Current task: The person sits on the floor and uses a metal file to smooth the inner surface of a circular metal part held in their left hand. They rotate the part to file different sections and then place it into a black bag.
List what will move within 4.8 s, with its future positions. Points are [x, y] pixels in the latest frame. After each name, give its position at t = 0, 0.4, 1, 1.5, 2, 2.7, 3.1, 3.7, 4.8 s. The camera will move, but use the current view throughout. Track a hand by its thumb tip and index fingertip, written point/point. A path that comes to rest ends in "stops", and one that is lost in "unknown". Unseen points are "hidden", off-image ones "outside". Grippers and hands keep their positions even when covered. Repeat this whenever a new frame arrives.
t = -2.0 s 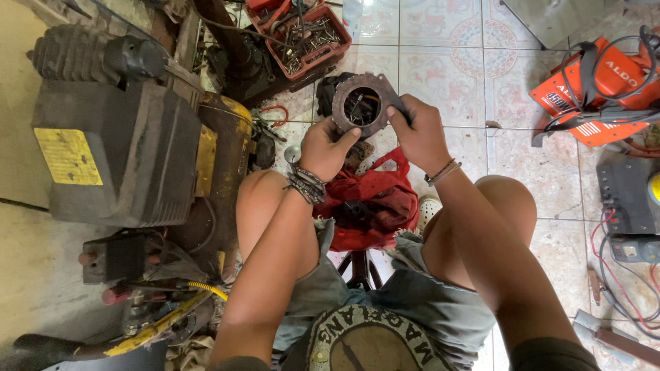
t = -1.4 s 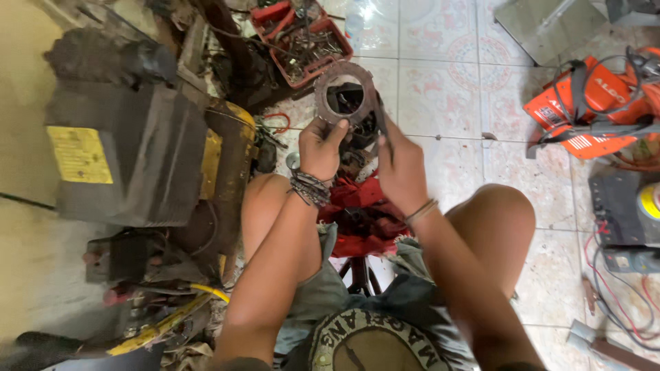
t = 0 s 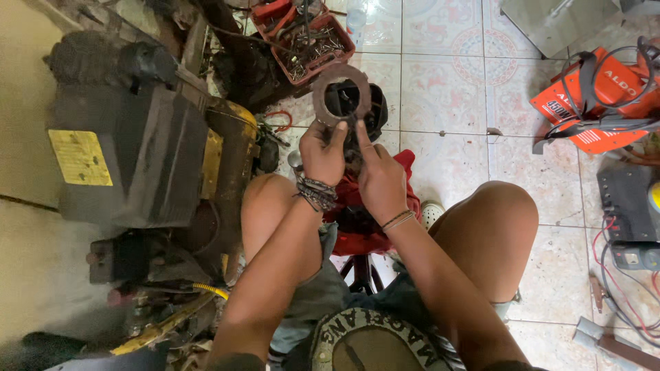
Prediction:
rusty metal ring plate: [341, 96] [342, 96] [323, 88] [337, 94] [332, 92] [338, 95] [339, 93] [332, 91] [331, 91]
long flat metal file blade: [357, 132] [357, 131] [352, 136] [357, 135] [359, 144] [359, 143] [361, 139] [373, 130] [356, 128]
left hand: [335, 127]/[340, 126] [340, 127]/[342, 121] [324, 123]/[326, 120] [337, 125]/[333, 117] [331, 126]/[331, 120] [334, 127]/[335, 121] [336, 127]/[337, 121] [332, 123]/[335, 127] [328, 125]/[330, 123]
right hand: [371, 163]/[360, 130] [370, 162]/[363, 126] [367, 166]/[358, 131] [372, 167]/[361, 129] [367, 161]/[353, 129] [366, 159]/[354, 126] [369, 159]/[358, 126] [383, 152]/[375, 127] [373, 166]/[363, 129]

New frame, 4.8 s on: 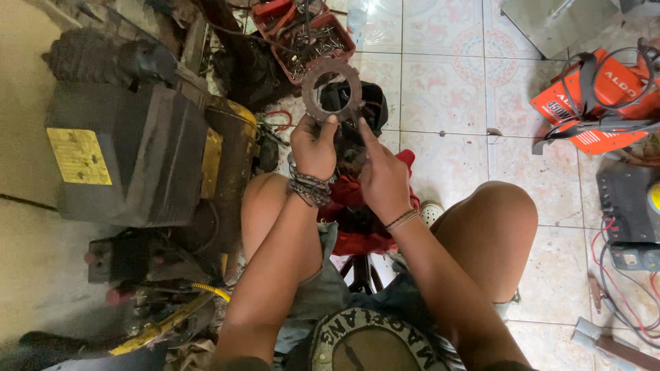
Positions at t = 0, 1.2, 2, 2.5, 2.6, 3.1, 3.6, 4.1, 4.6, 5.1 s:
rusty metal ring plate: [331, 91] [328, 91] [334, 92] [337, 95] [338, 94] [331, 94] [312, 84] [319, 87] [316, 87] [323, 90]
long flat metal file blade: [357, 128] [356, 126] [354, 128] [355, 129] [355, 129] [352, 128] [345, 125] stops
left hand: [329, 125]/[330, 122] [325, 122]/[329, 126] [331, 123]/[335, 121] [333, 127]/[336, 125] [333, 125]/[336, 123] [329, 127]/[331, 122] [312, 118]/[316, 119] [319, 118]/[323, 118] [317, 120]/[318, 117] [326, 121]/[326, 120]
right hand: [373, 165]/[363, 128] [373, 170]/[362, 131] [371, 168]/[358, 129] [369, 168]/[358, 129] [370, 166]/[359, 128] [368, 169]/[356, 131] stops

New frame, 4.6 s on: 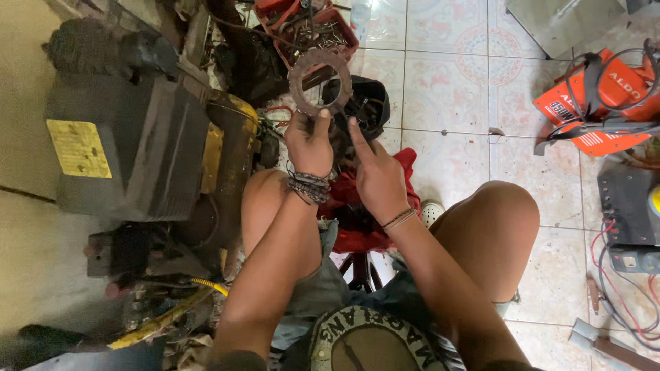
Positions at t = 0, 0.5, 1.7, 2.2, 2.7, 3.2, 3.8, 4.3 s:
rusty metal ring plate: [320, 82] [327, 86] stops
long flat metal file blade: [346, 122] [350, 121] [366, 128] [368, 126] [352, 125] stops
left hand: [320, 116]/[321, 113] [329, 117]/[330, 116] [328, 119]/[329, 117] [328, 120]/[331, 119] [336, 118]/[335, 110] [338, 117]/[333, 120] [339, 113]/[337, 110] [335, 117]/[333, 119]
right hand: [369, 165]/[352, 128] [369, 162]/[355, 127] [375, 152]/[370, 118] [378, 152]/[371, 120] [370, 159]/[356, 129] stops

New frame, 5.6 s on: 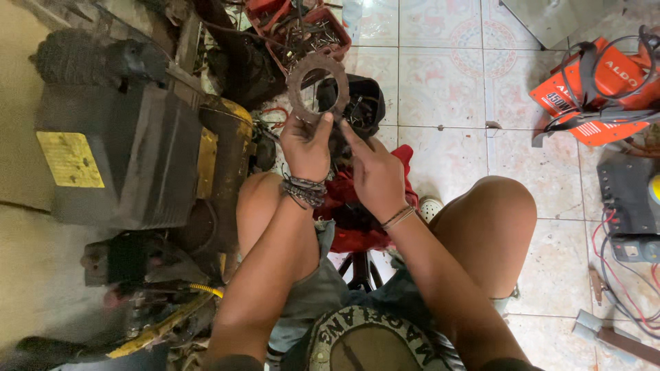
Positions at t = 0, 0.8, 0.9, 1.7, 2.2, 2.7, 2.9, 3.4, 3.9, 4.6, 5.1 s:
rusty metal ring plate: [318, 89] [328, 87] [330, 87] [330, 91] [336, 95] [333, 98] [335, 97] [346, 103] [355, 107] [341, 100] [333, 97]
long flat metal file blade: [340, 123] [357, 137] [366, 127] [371, 125] [410, 153] [434, 145] [436, 146] [428, 147] [431, 149] [440, 147] [451, 146]
left hand: [324, 118]/[321, 121] [326, 115]/[329, 120] [329, 115]/[331, 118] [326, 115]/[324, 112] [316, 119]/[320, 112] [309, 113]/[324, 121] [312, 119]/[326, 130] [321, 121]/[336, 131] [328, 126]/[341, 138] [320, 124]/[328, 128] [309, 120]/[316, 118]
right hand: [360, 158]/[344, 130] [366, 150]/[356, 141] [375, 148]/[367, 137] [379, 147]/[371, 134] [373, 144]/[367, 134] [380, 141]/[372, 132] [382, 143]/[374, 133] [375, 149]/[370, 140] [378, 149]/[372, 142] [386, 146]/[383, 140] [398, 138]/[397, 132]

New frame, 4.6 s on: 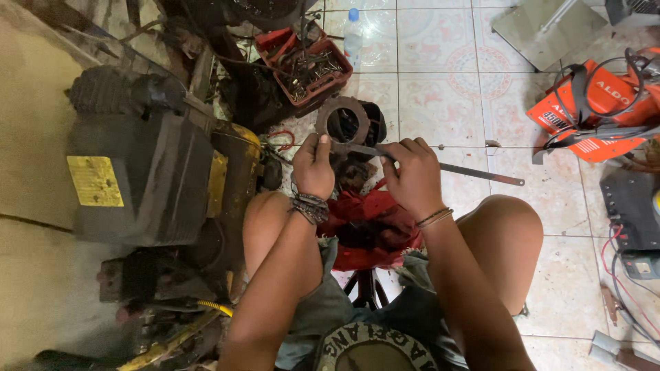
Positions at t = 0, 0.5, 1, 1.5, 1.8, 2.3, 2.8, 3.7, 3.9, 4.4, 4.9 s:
rusty metal ring plate: [342, 124] [335, 121] [372, 149] [364, 172] [354, 163] [354, 171] [367, 166] [385, 162] [387, 139] [368, 122] [362, 120]
long flat metal file blade: [435, 165] [445, 163] [451, 157] [465, 161] [453, 167] [423, 177] [421, 156] [430, 172] [423, 160] [404, 138] [408, 127]
left hand: [323, 146]/[331, 150] [313, 142]/[319, 140] [360, 165]/[362, 156] [351, 185]/[355, 178] [339, 174]/[338, 170] [343, 173]/[338, 178] [313, 166]/[314, 171] [343, 184]/[324, 176] [341, 180]/[321, 174] [359, 140]/[341, 153] [341, 144]/[331, 155]
right hand: [384, 165]/[381, 159] [395, 157]/[394, 152] [428, 146]/[419, 141] [409, 171]/[406, 170] [423, 161]/[418, 157] [378, 187]/[378, 177] [382, 171]/[386, 166] [390, 169]/[394, 166] [389, 146]/[397, 145] [369, 127]/[377, 125] [386, 114]/[404, 111]

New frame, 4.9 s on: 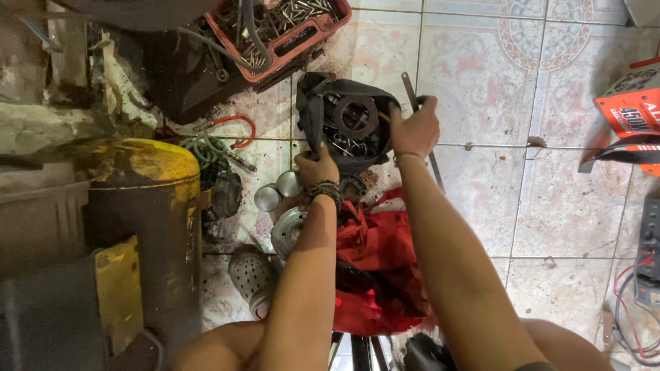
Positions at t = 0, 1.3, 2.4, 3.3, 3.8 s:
long flat metal file blade: [424, 134] [417, 119] [436, 124] [471, 114] [427, 181]
black tool bag: [349, 123] [355, 128] [353, 126] [380, 98] [372, 96]
left hand: [324, 148]/[310, 159] [347, 139]/[345, 145] [369, 158]/[370, 155] [322, 100]/[334, 96] [312, 180]/[305, 179]
right hand: [393, 111]/[419, 108] [393, 100]/[395, 92] [395, 118]/[398, 118] [432, 113]/[434, 91] [382, 176]/[383, 173]

